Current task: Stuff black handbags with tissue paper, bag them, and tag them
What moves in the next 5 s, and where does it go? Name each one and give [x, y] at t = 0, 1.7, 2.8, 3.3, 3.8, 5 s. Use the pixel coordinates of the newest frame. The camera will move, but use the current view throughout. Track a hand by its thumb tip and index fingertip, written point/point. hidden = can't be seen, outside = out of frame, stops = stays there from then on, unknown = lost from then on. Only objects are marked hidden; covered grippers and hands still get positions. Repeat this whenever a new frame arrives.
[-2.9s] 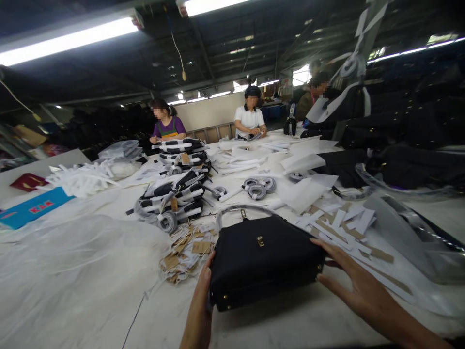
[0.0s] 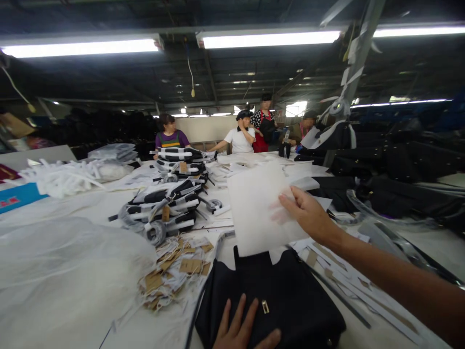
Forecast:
black handbag: hidden [264, 307] [260, 302] [260, 291] [263, 293] hidden
white tissue paper sheet: [262, 208] [256, 294] [257, 294] [256, 285] [257, 285] hidden
right hand: [277, 201]/[276, 203] outside/[274, 339] [294, 324]/[267, 315] [295, 329]/[265, 307] [296, 335]/[264, 310] unknown

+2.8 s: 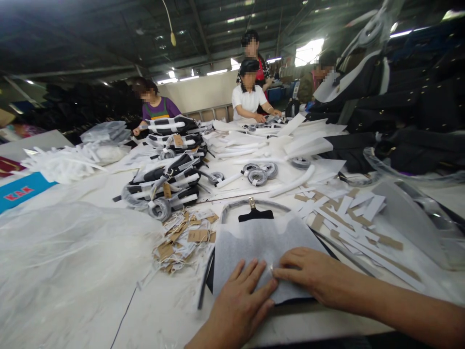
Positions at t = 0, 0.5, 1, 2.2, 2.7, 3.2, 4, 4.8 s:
black handbag: [265, 264] [265, 254] [268, 256] hidden [262, 237] [258, 228] [261, 234] [265, 243]
white tissue paper sheet: [262, 257] [261, 250] [263, 250] hidden [258, 228] [254, 217] [258, 225] [262, 232]
left hand: [267, 300]/[277, 282] [267, 289]/[274, 275] [273, 303]/[276, 274] unknown

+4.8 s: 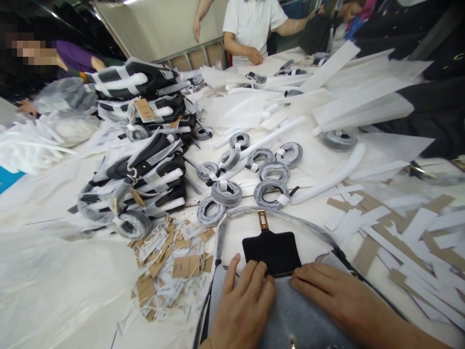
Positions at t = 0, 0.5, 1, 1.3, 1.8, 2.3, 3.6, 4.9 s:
black handbag: [287, 310] [296, 347] [300, 343] outside outside outside outside outside
white tissue paper sheet: [285, 314] outside [301, 347] outside outside outside stops
left hand: [269, 291]/[271, 278] outside/[287, 315] outside/[288, 323] outside/[290, 327] outside/[289, 334] outside outside outside
right hand: [308, 293]/[290, 287] [316, 342]/[295, 293] [277, 254]/[266, 235] [302, 319]/[275, 291] outside outside/[292, 345] [299, 338]/[281, 325] [296, 342]/[280, 330]

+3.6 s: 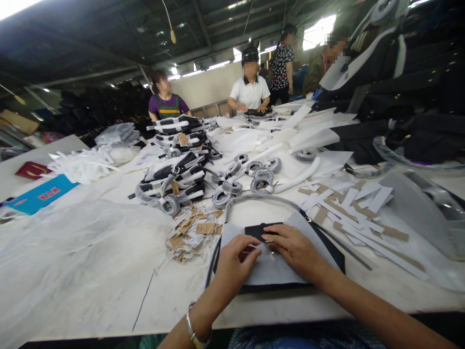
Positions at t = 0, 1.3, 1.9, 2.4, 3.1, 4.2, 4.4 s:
left hand: [259, 251]/[261, 247] [262, 244]/[263, 248] [263, 223]/[258, 232] [215, 294]/[216, 294] [267, 315]/[267, 292] [260, 289]/[280, 277] [263, 294]/[283, 277]
right hand: [272, 242]/[263, 238] [271, 244]/[262, 239] [276, 247]/[264, 229] [275, 245]/[265, 241] [275, 247]/[266, 242] [289, 260]/[269, 256] [290, 261]/[270, 256]

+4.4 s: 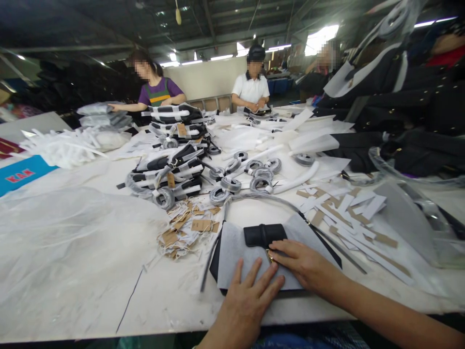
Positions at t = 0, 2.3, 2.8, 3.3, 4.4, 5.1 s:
white rectangular foam pad: hidden [263, 142] [275, 122] [265, 196] [271, 261] [273, 258]
right hand: [288, 263]/[269, 257] [260, 145]/[260, 140] [270, 123]/[269, 121] [280, 204]/[273, 205] [271, 278]/[261, 246] [292, 187]/[291, 181]

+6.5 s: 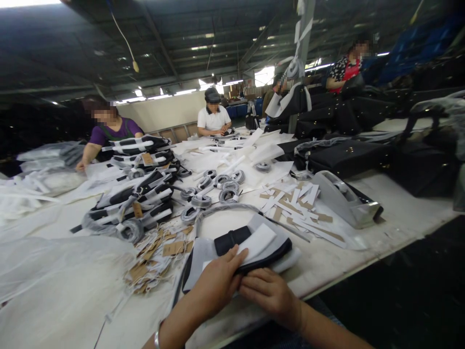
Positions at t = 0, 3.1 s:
long white foam tube: [280, 267] [277, 249]
right hand: [247, 294]/[238, 290] [341, 221]/[331, 218]

